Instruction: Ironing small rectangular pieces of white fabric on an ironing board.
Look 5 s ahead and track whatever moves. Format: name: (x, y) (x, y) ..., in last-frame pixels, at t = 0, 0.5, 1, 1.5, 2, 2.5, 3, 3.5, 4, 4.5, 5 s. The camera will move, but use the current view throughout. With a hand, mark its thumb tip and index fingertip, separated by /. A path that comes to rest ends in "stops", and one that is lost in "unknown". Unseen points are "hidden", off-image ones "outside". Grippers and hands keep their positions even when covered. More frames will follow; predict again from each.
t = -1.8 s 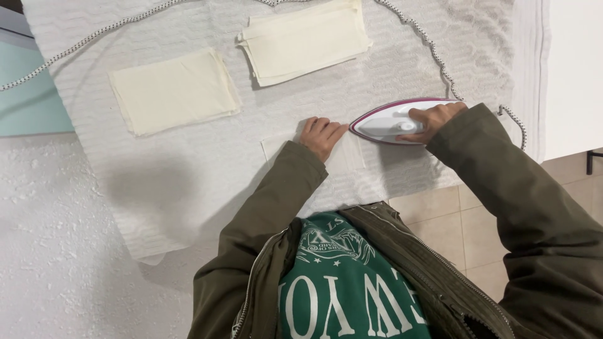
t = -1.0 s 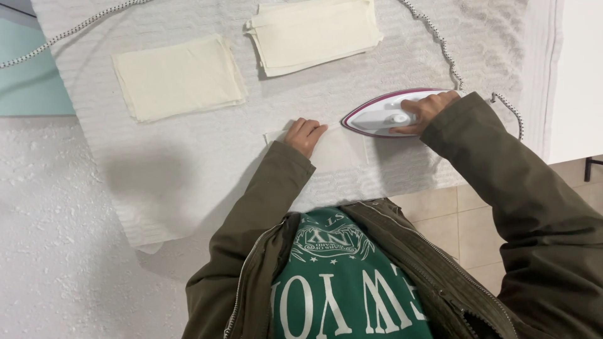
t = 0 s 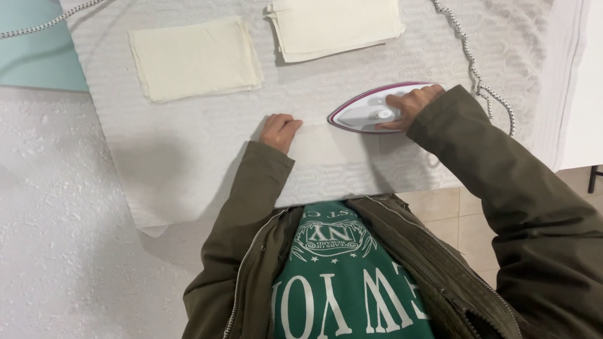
white and magenta iron: (382, 108) (370, 105) (356, 105) (334, 109) (305, 114) (299, 113) (311, 108) (361, 112) (384, 111) (399, 122) (361, 126)
white rectangular fabric piece: (326, 143) (334, 139) (336, 139) (337, 138) (330, 138) stops
left hand: (293, 132)/(299, 122) (279, 126)/(281, 122) (274, 131)/(281, 121) (269, 132)/(275, 122) (234, 132)/(234, 122) (233, 137)/(232, 122) (240, 128)/(229, 112) (315, 146)/(293, 114) (314, 146)/(292, 115) (311, 149)/(291, 117) (312, 152)/(298, 120)
right hand: (377, 131)/(396, 110) (366, 127)/(383, 107) (351, 126)/(368, 105) (330, 126)/(341, 101) (299, 131)/(315, 112) (293, 127)/(309, 105) (306, 118)/(323, 102) (354, 118)/(376, 107) (382, 113)/(402, 105) (406, 127)/(420, 123) (366, 127)/(376, 131)

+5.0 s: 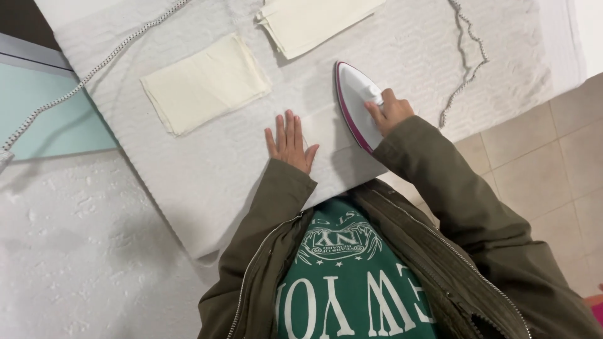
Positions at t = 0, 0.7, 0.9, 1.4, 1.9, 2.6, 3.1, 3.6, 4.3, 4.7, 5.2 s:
white and magenta iron: (362, 106) (323, 129) (323, 130) (322, 128) (327, 126) (376, 103) (382, 96) (314, 119) (316, 121) (348, 113) (424, 81)
left hand: (317, 145)/(295, 117) (290, 140)/(272, 117) (289, 140)/(271, 116) (289, 140)/(270, 116) (298, 138)/(284, 113) (316, 144)/(304, 117) (315, 145)/(303, 117) (290, 139)/(270, 116) (289, 141)/(268, 119) (315, 145)/(310, 118) (343, 101)/(343, 89)
right hand: (367, 106)/(380, 108) (326, 131)/(341, 126) (325, 129)/(339, 126) (325, 128)/(340, 125) (332, 126)/(345, 124) (379, 98)/(394, 104) (387, 86)/(400, 91) (318, 122)/(334, 118) (321, 124)/(338, 119) (351, 110)/(367, 111) (423, 82)/(441, 80)

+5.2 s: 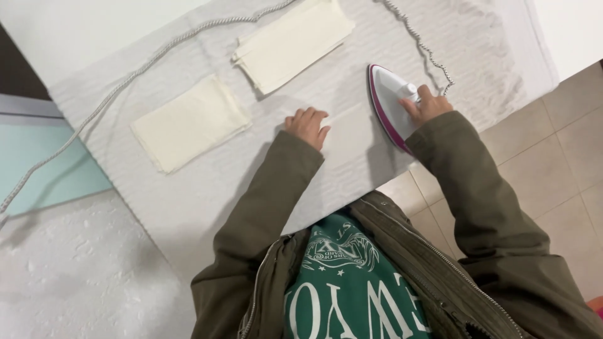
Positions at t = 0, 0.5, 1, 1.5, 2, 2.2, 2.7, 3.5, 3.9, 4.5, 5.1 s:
white and magenta iron: (397, 105) (439, 82) stops
white rectangular fabric piece: (337, 137) (353, 120) (372, 127) (310, 153) (312, 161) (315, 163) (314, 165) (307, 149) (320, 149) stops
left hand: (326, 127)/(325, 116) (345, 117)/(341, 115) (354, 136)/(352, 117) (297, 161)/(281, 141) (290, 149)/(273, 136) (290, 156)/(285, 147) (286, 154)/(282, 146) (273, 139)/(272, 135) (333, 124)/(335, 113) (334, 128)/(342, 118) (333, 127)/(346, 115)
right hand: (401, 102)/(420, 98) (362, 128)/(367, 104) (392, 136)/(388, 130) (291, 130)/(287, 123) (363, 137)/(360, 117) (365, 140)/(361, 123) (364, 131)/(366, 120) (362, 109)/(359, 101) (361, 112)/(358, 108) (363, 115)/(358, 112) (363, 116)/(357, 113)

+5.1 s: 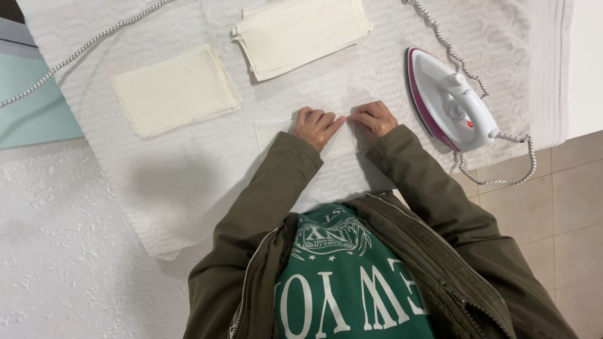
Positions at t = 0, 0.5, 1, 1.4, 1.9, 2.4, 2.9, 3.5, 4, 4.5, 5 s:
white and magenta iron: (449, 101) (442, 94) (409, 119) (400, 113) (385, 109) (365, 109) (349, 108) (332, 108) (305, 113) (281, 117) (276, 117)
left hand: (327, 126)/(342, 116) (324, 125)/(343, 114) (326, 123)/(346, 111) (325, 124)/(338, 112) (304, 129)/(316, 116) (286, 135)/(296, 119) (264, 129)/(260, 123) (254, 133)/(260, 124) (253, 133)/(256, 121) (230, 131)/(225, 116) (230, 132)/(225, 114)
right hand: (358, 121)/(352, 116) (450, 88)/(474, 63) (409, 131)/(427, 113) (399, 129)/(413, 108) (385, 125)/(400, 103) (367, 127)/(383, 105) (354, 123)/(366, 100) (336, 126)/(353, 101) (309, 128)/(324, 103) (285, 132)/(302, 107) (279, 129)/(298, 106)

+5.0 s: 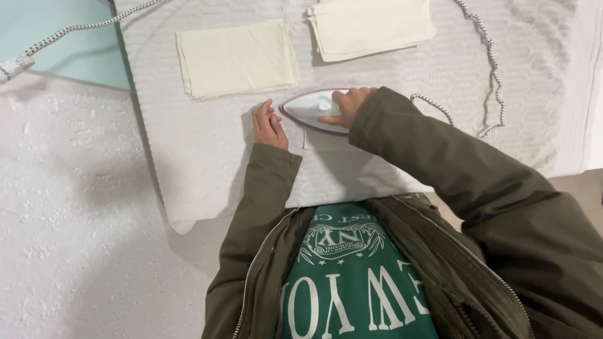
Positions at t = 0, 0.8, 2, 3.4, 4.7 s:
white and magenta iron: (327, 111) (375, 115) (401, 127) (402, 123) (363, 129)
left hand: (272, 119)/(271, 101) (315, 144)/(313, 116) (370, 139)/(368, 110) (367, 137)/(366, 108) (324, 139)/(322, 112)
right hand: (320, 125)/(341, 107) (367, 123)/(391, 110) (408, 128)/(419, 135) (409, 124)/(423, 129) (366, 134)/(382, 134)

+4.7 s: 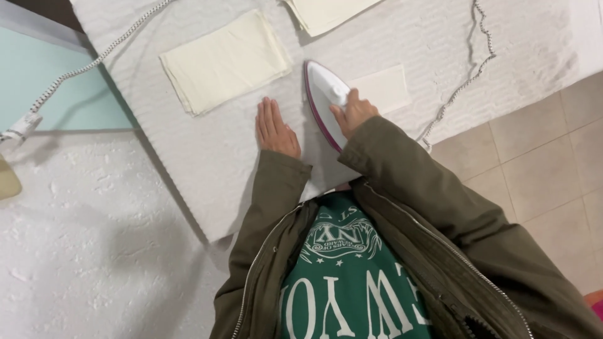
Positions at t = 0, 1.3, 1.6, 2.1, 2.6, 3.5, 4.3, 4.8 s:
white and magenta iron: (329, 104) (324, 109) (336, 103) (387, 95) (452, 62) (437, 73) (455, 34) (481, 16)
white rectangular fabric piece: (368, 91) (368, 91) (368, 91) (368, 91) (368, 91) (333, 22) outside outside
cream rectangular fabric piece: (225, 62) (225, 62) (225, 62) (225, 62) (225, 62) (225, 62) (153, 17) (178, 40)
left hand: (287, 128)/(274, 102) (286, 130)/(272, 102) (316, 119)/(308, 92) (315, 123)/(304, 94) (305, 109)/(298, 99) (292, 54)/(277, 28) (245, 31)/(234, 35) (233, 36)/(234, 40)
right hand: (331, 109)/(351, 103) (330, 114)/(347, 113) (341, 108)/(360, 107) (389, 94)/(406, 96) (456, 58)/(481, 44) outside (460, 46)/(493, 11) (497, 24)/(513, 2)

